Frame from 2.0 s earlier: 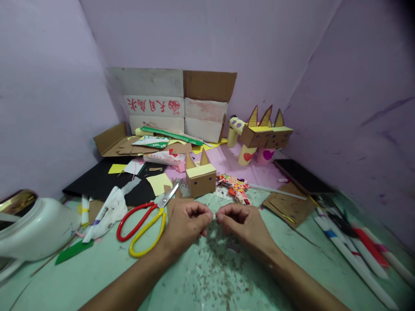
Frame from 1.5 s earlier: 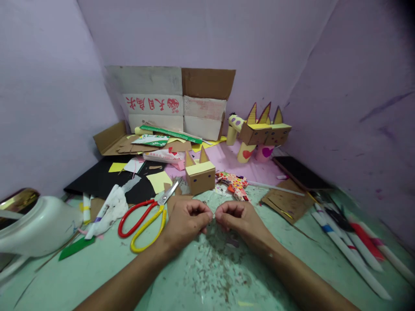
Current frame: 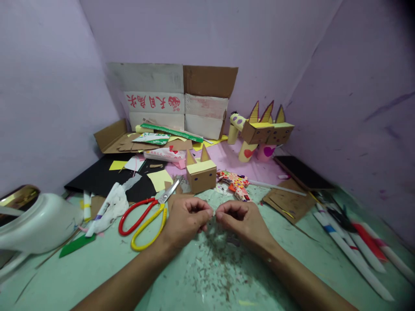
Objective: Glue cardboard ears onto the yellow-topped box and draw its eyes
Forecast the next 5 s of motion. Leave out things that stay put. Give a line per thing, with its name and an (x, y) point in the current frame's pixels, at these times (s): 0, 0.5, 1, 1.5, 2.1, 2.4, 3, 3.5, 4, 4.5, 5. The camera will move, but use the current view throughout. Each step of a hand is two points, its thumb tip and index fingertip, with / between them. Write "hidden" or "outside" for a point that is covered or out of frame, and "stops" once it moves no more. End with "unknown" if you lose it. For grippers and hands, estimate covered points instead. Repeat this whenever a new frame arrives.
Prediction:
left hand: (216, 212)/(213, 216) (215, 213)/(212, 217) (214, 212)/(211, 217) (214, 214)/(212, 217) (213, 215)/(212, 218) (213, 213)/(211, 217) (213, 214)/(212, 217) (212, 211)/(215, 217) (209, 216)/(215, 223) (208, 218)/(211, 225) (206, 215)/(210, 224)
right hand: (216, 214)/(217, 219) (215, 214)/(216, 220) (216, 214)/(215, 218) (215, 215)/(215, 220) (216, 215)/(217, 221) (215, 215)/(214, 219) (215, 216)/(215, 222) (221, 207)/(219, 213) (219, 215)/(215, 218) (218, 217)/(213, 222) (216, 217)/(210, 219)

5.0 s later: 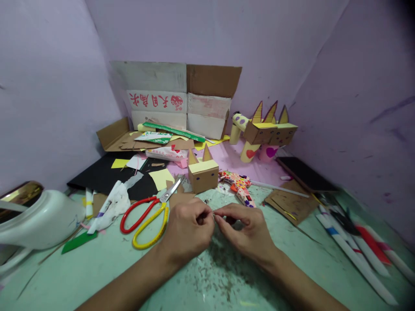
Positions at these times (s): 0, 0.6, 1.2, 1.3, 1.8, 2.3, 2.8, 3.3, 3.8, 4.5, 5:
tiny white paper piece: (214, 214) (218, 215) (221, 207) (221, 206) (222, 206) (221, 206) (213, 210) (214, 209) (214, 217) stops
left hand: (208, 214)/(211, 224) (209, 218)/(214, 227) (205, 214)/(207, 220) (203, 210)/(201, 223) (221, 213)/(217, 215) (214, 211)/(212, 200) (219, 214)/(216, 220) (216, 213)/(213, 218) (213, 220)/(214, 224) (210, 221)/(211, 225) (212, 223)/(211, 228)
right hand: (218, 217)/(212, 218) (220, 214)/(218, 218) (221, 206)/(221, 211) (221, 206)/(221, 211) (222, 204)/(222, 209) (221, 204)/(221, 211) (216, 211)/(212, 214) (214, 212)/(211, 212) (215, 216)/(217, 221) (216, 222)/(216, 224) (216, 221)/(217, 225)

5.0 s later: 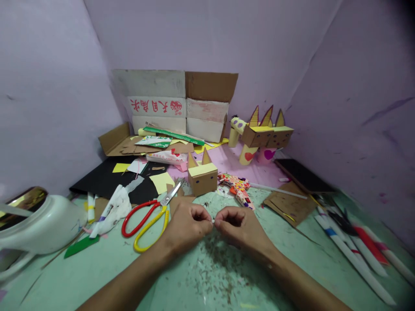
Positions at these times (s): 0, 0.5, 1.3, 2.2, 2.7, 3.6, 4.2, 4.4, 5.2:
red and yellow handled scissors: (156, 208) (161, 210) (139, 194) (183, 223) (191, 224) (194, 222) (222, 255) (222, 257) (203, 234)
tiny white paper piece: (213, 220) (222, 210) (226, 212) (210, 240) (217, 216) hidden hidden hidden hidden
left hand: (212, 226)/(211, 230) (157, 221)/(159, 212) (154, 197)/(144, 188) (209, 238)/(200, 216) (201, 244)/(210, 221) (194, 248)/(217, 229) (225, 292)/(244, 271) (220, 295)/(239, 270) (196, 249)/(204, 217)
right hand: (216, 224)/(217, 228) (223, 211)/(223, 215) (225, 208)/(227, 214) (214, 244)/(213, 247) (222, 223)/(221, 220) (243, 188)/(230, 193) (224, 219)/(218, 231) (230, 209)/(226, 217) (228, 214)/(231, 233)

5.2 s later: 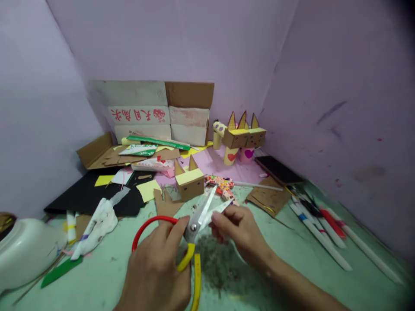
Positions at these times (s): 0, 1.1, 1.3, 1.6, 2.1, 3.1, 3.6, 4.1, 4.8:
red and yellow handled scissors: (187, 238) (158, 215) (162, 216) (166, 222) (176, 231) (179, 235) (179, 234) (185, 237) (193, 241)
tiny white paper piece: hidden hidden hidden (200, 224) (195, 236) (195, 247) hidden hidden hidden
left hand: (183, 254)/(190, 220) (172, 215)/(164, 204) (175, 217)/(169, 204) (178, 224)/(172, 209) (197, 240)/(186, 220) (195, 244)/(191, 225) (191, 234)/(191, 224) unknown
right hand: (209, 215)/(215, 232) (205, 237)/(198, 242) (205, 239)/(198, 239) (200, 230)/(202, 233) (194, 233)/(200, 241) (196, 250)/(197, 253) (203, 234)/(204, 237) (218, 207)/(219, 211) (212, 223)/(210, 223)

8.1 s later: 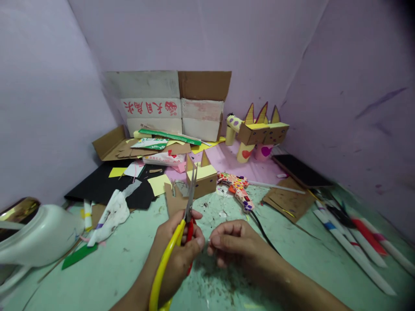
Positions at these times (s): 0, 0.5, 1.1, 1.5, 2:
right hand: (210, 239)/(210, 247) (209, 247)/(210, 250) (207, 247)/(210, 250) (206, 249)/(207, 257) (208, 254)/(207, 258)

